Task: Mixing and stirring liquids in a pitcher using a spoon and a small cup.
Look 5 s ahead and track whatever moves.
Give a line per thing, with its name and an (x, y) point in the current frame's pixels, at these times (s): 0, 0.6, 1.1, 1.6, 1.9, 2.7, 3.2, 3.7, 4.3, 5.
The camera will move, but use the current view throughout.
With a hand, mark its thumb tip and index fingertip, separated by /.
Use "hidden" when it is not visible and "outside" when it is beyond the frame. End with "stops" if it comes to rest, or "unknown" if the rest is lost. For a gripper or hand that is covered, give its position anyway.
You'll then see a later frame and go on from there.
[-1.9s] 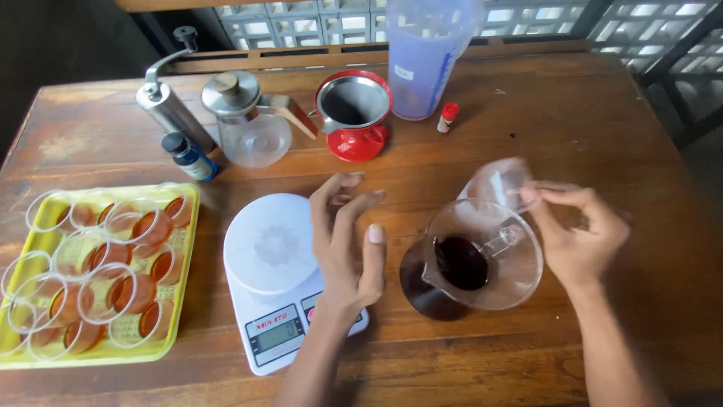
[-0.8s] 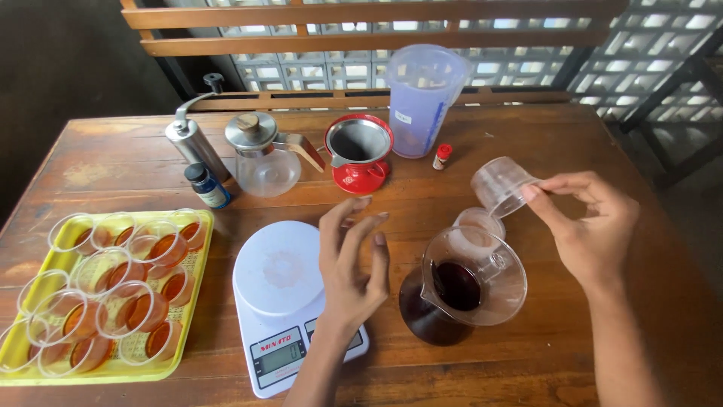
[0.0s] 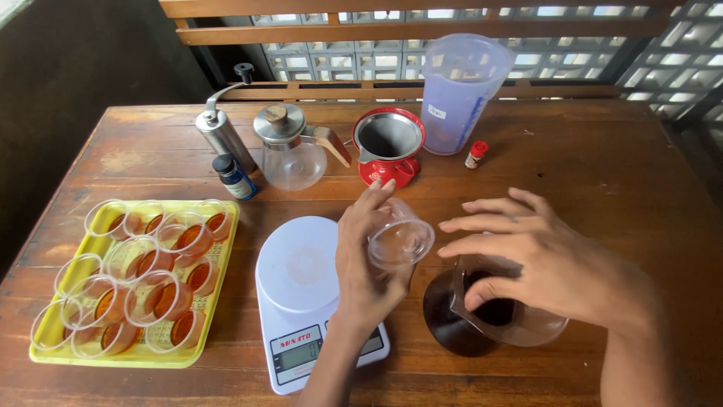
small clear plastic cup: (396, 236) (414, 237) (412, 232) (420, 225) (422, 223) (398, 222) (401, 219) (414, 224) stops
metal spoon: (499, 272) (489, 263) (512, 253) (551, 214) (476, 208) (536, 264) (536, 240) (531, 196) (562, 219) (527, 252)
left hand: (409, 240)/(391, 213) (428, 247)/(398, 217) (423, 244)/(394, 205) (428, 250)/(397, 204) (428, 251)/(400, 205) (404, 239)/(386, 197) (410, 243)/(385, 193) (424, 240)/(399, 199) stops
right hand: (467, 305)/(443, 258) (500, 247)/(489, 239) (560, 196)/(549, 201) (673, 146)/(635, 161) (537, 187)/(530, 188) (572, 223)/(542, 244) (581, 182)/(556, 209) (607, 165)/(573, 171) (645, 203)/(600, 206) (554, 206)/(542, 244)

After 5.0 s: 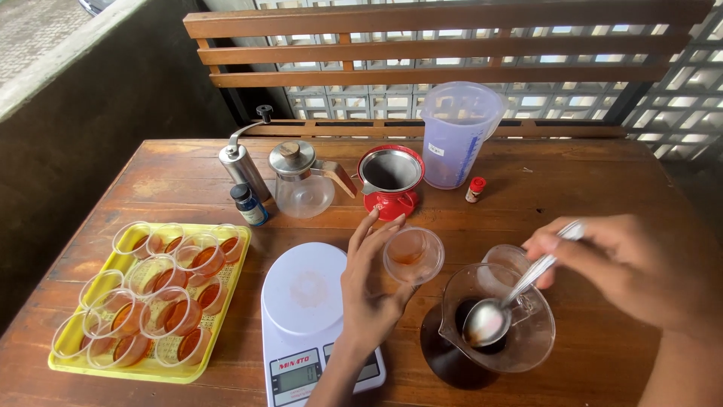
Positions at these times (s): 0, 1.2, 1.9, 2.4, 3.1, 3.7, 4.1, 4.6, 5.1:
small clear plastic cup: (412, 254) (416, 254) (419, 255) (428, 258) (421, 255) (420, 255) (423, 258) (420, 260) (416, 258)
metal spoon: (523, 284) (513, 295) (559, 236) (520, 234) (555, 268) (564, 260) (481, 242) (459, 262) (559, 261)
left hand: (419, 270)/(399, 229) (420, 273)/(404, 231) (421, 277)/(408, 233) (437, 280)/(416, 234) (432, 276)/(405, 232) (430, 277)/(406, 232) (429, 280)/(412, 232) (424, 284)/(411, 235) (415, 282)/(406, 234)
right hand: (543, 238)/(535, 275) (535, 268)/(513, 280) (632, 193)/(598, 207) (584, 230)/(553, 223) (602, 230)/(573, 248) (607, 205)/(579, 228) (520, 241)/(497, 238) (490, 274)/(478, 275) (650, 257)/(599, 255)

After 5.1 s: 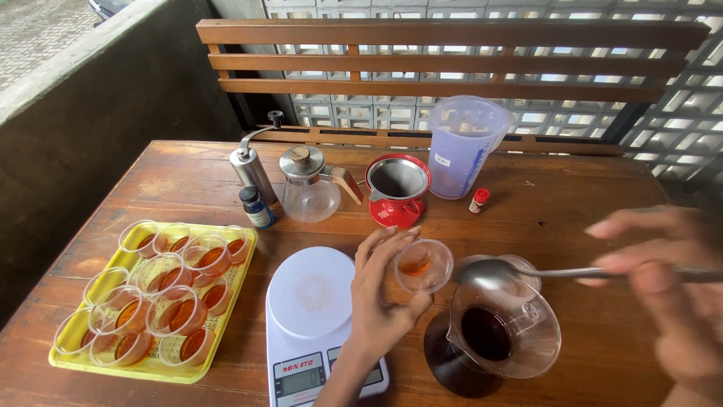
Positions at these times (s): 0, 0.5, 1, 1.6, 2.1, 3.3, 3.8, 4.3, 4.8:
small clear plastic cup: (423, 266) (415, 259) (423, 264) (428, 267) (427, 268) (424, 266) (426, 268) (418, 269) (414, 280)
metal spoon: (565, 272) (511, 307) (575, 267) (472, 271) (472, 268) (530, 292) (535, 246) (463, 273) (455, 290)
left hand: (421, 290)/(413, 241) (415, 267)/(410, 239) (427, 281)/(415, 242) (432, 284)/(419, 243) (431, 284)/(420, 247) (430, 293)/(413, 242) (437, 294)/(417, 244) (428, 297)/(413, 235) (424, 303)/(414, 255)
right hand: (653, 270)/(603, 268) (526, 283)/(516, 292) (634, 219)/(606, 232) (522, 271)/(490, 274) (519, 265)/(490, 272) (551, 251)/(536, 264) (595, 220)/(565, 236) (506, 286)/(481, 280) (487, 294)/(471, 299)

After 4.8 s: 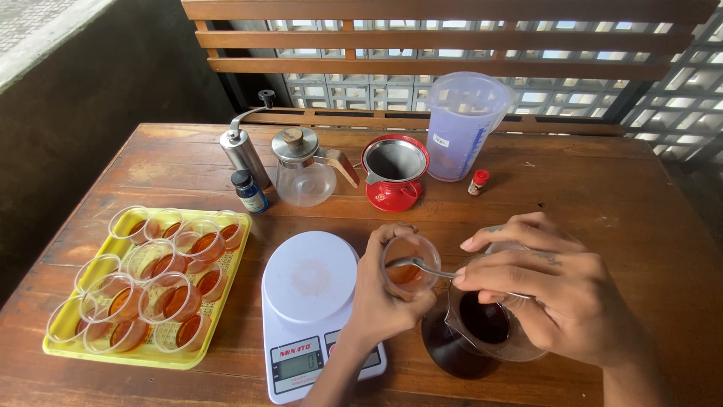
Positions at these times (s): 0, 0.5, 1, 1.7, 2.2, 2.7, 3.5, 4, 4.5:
metal spoon: (450, 275) (445, 271) (544, 262) (548, 254) (577, 250) (526, 234) (576, 265) (507, 287) (551, 235)
left hand: (419, 288)/(408, 240) (435, 277)/(411, 243) (435, 274)/(409, 239) (430, 277)/(410, 239) (425, 281)/(414, 249) (430, 280)/(418, 247) (425, 289)/(417, 248) (426, 269)/(414, 241) (426, 265)/(417, 241)
right hand: (483, 279)/(466, 284) (478, 278)/(465, 272) (560, 225)/(542, 242) (578, 211)/(556, 223) (619, 205)/(590, 218) (573, 198)/(552, 204) (642, 228)/(603, 246) (512, 262)/(528, 299) (622, 197)/(587, 201)

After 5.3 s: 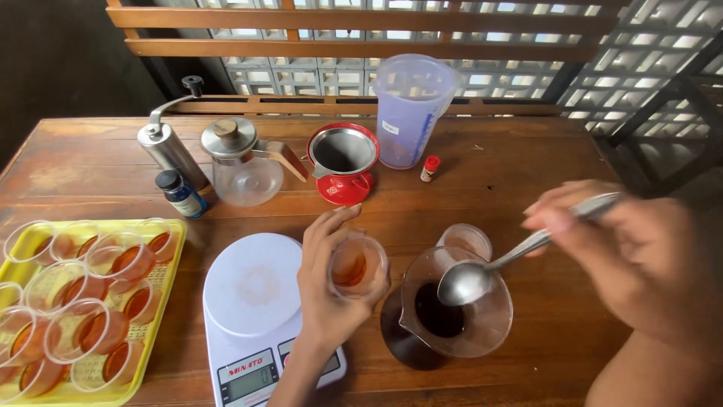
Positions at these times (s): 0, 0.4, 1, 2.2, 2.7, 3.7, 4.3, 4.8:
metal spoon: (520, 250) (455, 278) (418, 256) (497, 244) (401, 260) (463, 261) (427, 248) (470, 239)
right hand: (549, 217)/(529, 240) (457, 248)/(463, 274) (457, 250)/(440, 252) (520, 208)/(503, 214) (442, 266)/(430, 253) (473, 236)/(460, 246) (475, 253)/(456, 246) (524, 222)/(499, 219)

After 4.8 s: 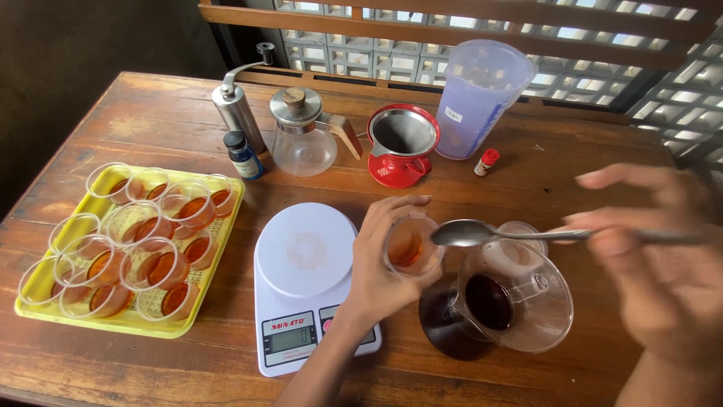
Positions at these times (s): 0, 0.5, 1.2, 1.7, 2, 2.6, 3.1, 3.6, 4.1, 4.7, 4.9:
small clear plastic cup: (412, 245) (415, 246) (420, 250) (417, 248) (399, 228) (410, 237) (414, 239) (413, 239) (412, 238) (416, 240) (417, 241)
metal spoon: (542, 236) (490, 285) (552, 244) (527, 242) (599, 254) (579, 245) (522, 232) (578, 233) (495, 284) (557, 221) (472, 234)
right hand: (612, 226)/(578, 219) (489, 275)/(489, 284) (609, 240)/(579, 241) (570, 240)/(547, 238) (659, 219)/(620, 229) (634, 197)/(604, 208) (578, 228)/(554, 222) (650, 204)/(612, 214) (499, 272)/(493, 290) (622, 187)/(592, 190) (520, 232)/(496, 232)

